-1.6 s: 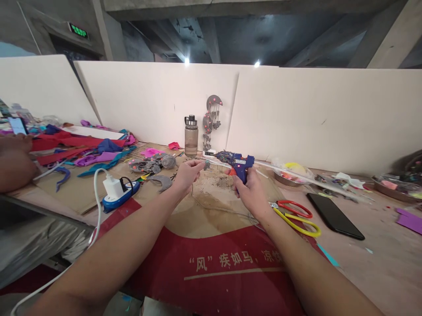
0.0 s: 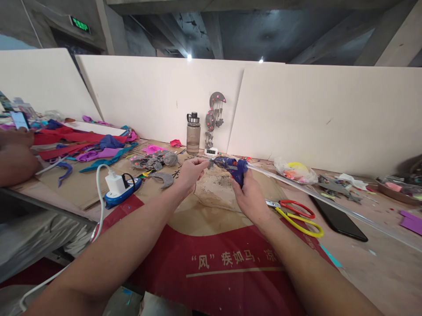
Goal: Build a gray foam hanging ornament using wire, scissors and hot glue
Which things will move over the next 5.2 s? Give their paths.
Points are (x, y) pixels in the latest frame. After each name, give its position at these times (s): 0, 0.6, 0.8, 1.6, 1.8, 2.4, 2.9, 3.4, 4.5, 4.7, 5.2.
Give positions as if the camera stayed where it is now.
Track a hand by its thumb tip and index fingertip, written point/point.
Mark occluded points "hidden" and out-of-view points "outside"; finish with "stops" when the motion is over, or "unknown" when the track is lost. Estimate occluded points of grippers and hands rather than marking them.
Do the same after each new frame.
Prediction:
blue hot glue gun: (234, 166) (238, 165) (238, 172) (232, 179) (230, 182) stops
small gray foam piece with wire: (210, 164) (210, 163) (208, 162) (220, 167) (221, 170) (224, 173) (228, 174) (228, 175) (226, 175) (225, 175) (222, 173)
left hand: (212, 160)/(208, 165) (211, 160)/(207, 164) (209, 159)/(206, 163) (217, 167)/(219, 167) (221, 168)/(221, 170) (225, 171)/(226, 171) (230, 174)/(229, 175) (230, 175)/(230, 175) (228, 176)/(228, 175) (228, 176)/(228, 176) (222, 171)/(220, 171)
right hand: (232, 179)/(235, 168) (236, 177)/(238, 167) (233, 179)/(236, 182) (218, 173)/(225, 169) (227, 171)/(226, 173) (229, 169)/(227, 177) (232, 168)/(229, 178) (230, 169)/(229, 179) (230, 172)/(230, 174) (229, 173)/(229, 175) (227, 176)/(227, 174)

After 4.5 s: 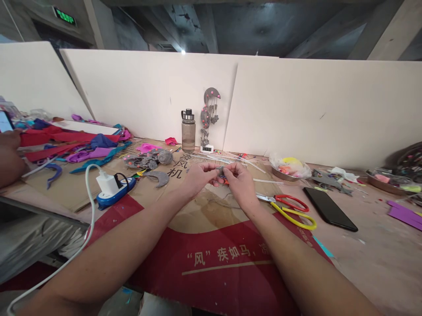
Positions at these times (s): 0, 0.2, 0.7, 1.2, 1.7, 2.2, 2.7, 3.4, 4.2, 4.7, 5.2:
red and yellow handled scissors: (278, 204) (278, 204) (278, 204) (278, 204) (278, 204) (278, 204) (278, 204) (278, 204) (277, 204) (279, 205) (285, 194)
small gray foam piece with wire: (221, 172) (220, 172) (217, 170) (221, 172) (212, 168) (170, 143) (158, 141) (226, 186) (216, 179) stops
left hand: (223, 172)/(224, 172) (223, 173)/(223, 173) (217, 168)/(215, 168) (221, 171)/(221, 168) (214, 165)/(211, 166) (169, 139)/(167, 139) (158, 138)/(155, 141) (228, 183)/(228, 183) (218, 176)/(218, 176) (216, 175)/(216, 175) (214, 175)/(214, 176)
right hand: (225, 169)/(225, 171) (224, 170)/(224, 172) (222, 172)/(223, 171) (221, 175)/(220, 175) (221, 176)/(221, 177) (225, 173)/(223, 179) (257, 160)/(253, 165) (232, 169)/(228, 172) (280, 211)/(272, 204) (284, 213)/(276, 205) (278, 210)/(269, 190)

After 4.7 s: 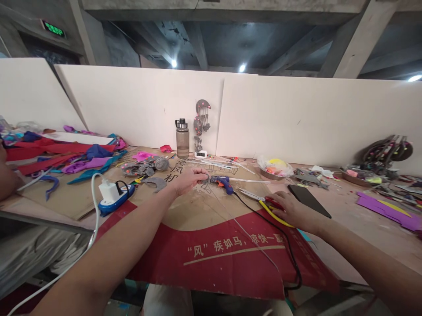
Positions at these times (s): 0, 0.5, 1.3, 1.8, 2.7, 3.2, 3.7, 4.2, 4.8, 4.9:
red and yellow handled scissors: (266, 201) (267, 189) (224, 190) (225, 190) (237, 189) (219, 183) stops
small gray foam piece with wire: (207, 178) (207, 180) (211, 182) (211, 183) (198, 182) (197, 170) (196, 161) (196, 158) stops
left hand: (210, 178)/(209, 178) (208, 178)/(208, 178) (212, 180)/(212, 180) (214, 181)/(213, 182) (202, 179)/(200, 181) (201, 165)/(197, 167) (200, 161)/(198, 162) stops
right hand: (271, 208)/(264, 202) (263, 204)/(256, 187) (225, 186)/(220, 194) (225, 184)/(221, 192) (234, 188)/(234, 193) (214, 190)/(217, 190) (211, 194)/(213, 194) (210, 190)/(212, 192) (213, 192)/(213, 187) (213, 192)/(214, 187)

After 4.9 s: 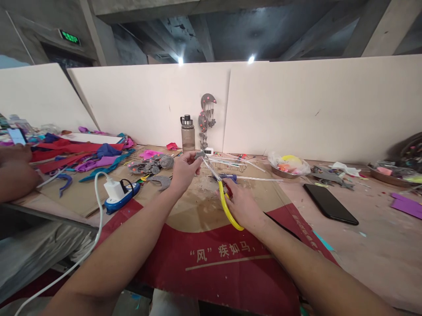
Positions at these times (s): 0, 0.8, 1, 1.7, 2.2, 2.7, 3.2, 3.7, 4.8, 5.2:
red and yellow handled scissors: (222, 186) (230, 182) (231, 181) stops
small gray foam piece with wire: (200, 154) (206, 162) (205, 163) (205, 165) (203, 162) (208, 166) (209, 169) (209, 170) (206, 169) (206, 168)
left hand: (204, 158)/(203, 157) (210, 164)/(208, 166) (210, 167)/(207, 167) (206, 169)/(201, 168) (204, 163)/(202, 164) (212, 168)/(214, 166) (212, 174)/(214, 171) (216, 176)/(213, 178) (217, 179)/(215, 179) (217, 179)/(216, 182)
right hand: (218, 191)/(219, 187) (234, 189)/(230, 176) (237, 188)/(231, 175) (239, 190)/(232, 174) (233, 192)/(228, 186) (232, 193)/(230, 181) (235, 194)/(232, 177) stops

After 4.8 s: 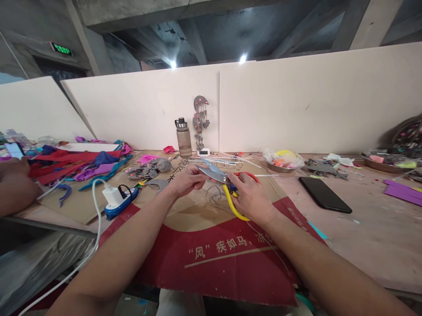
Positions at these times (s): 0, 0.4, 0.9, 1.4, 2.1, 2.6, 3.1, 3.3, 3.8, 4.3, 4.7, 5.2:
blue hot glue gun: (230, 185) (230, 185) (230, 185) (230, 185) (230, 185) (230, 185) (230, 185) (221, 178) (234, 163) (244, 154) (234, 157) (228, 160)
red and yellow handled scissors: (227, 181) (228, 181) (227, 181) (227, 181) (232, 182) (218, 203) (218, 209) stops
small gray foam piece with wire: (200, 169) (200, 168) (200, 168) (200, 169) (200, 166) (197, 163) (197, 163) (198, 165) (199, 166) (208, 158) (204, 164) (202, 163)
left hand: (211, 177)/(210, 178) (211, 178)/(211, 180) (208, 176)/(209, 175) (206, 175)/(209, 174) (203, 169)/(202, 170) (200, 165)/(195, 168) (200, 164)/(198, 168) (201, 165)/(199, 168) (199, 168)/(201, 169) (211, 160)/(208, 162) (207, 165)/(204, 167) (205, 162)/(202, 166)
right hand: (231, 191)/(226, 175) (232, 190)/(227, 176) (234, 191)/(228, 175) (233, 192)/(228, 177) (231, 186)/(230, 180) (225, 209)/(215, 197) unknown

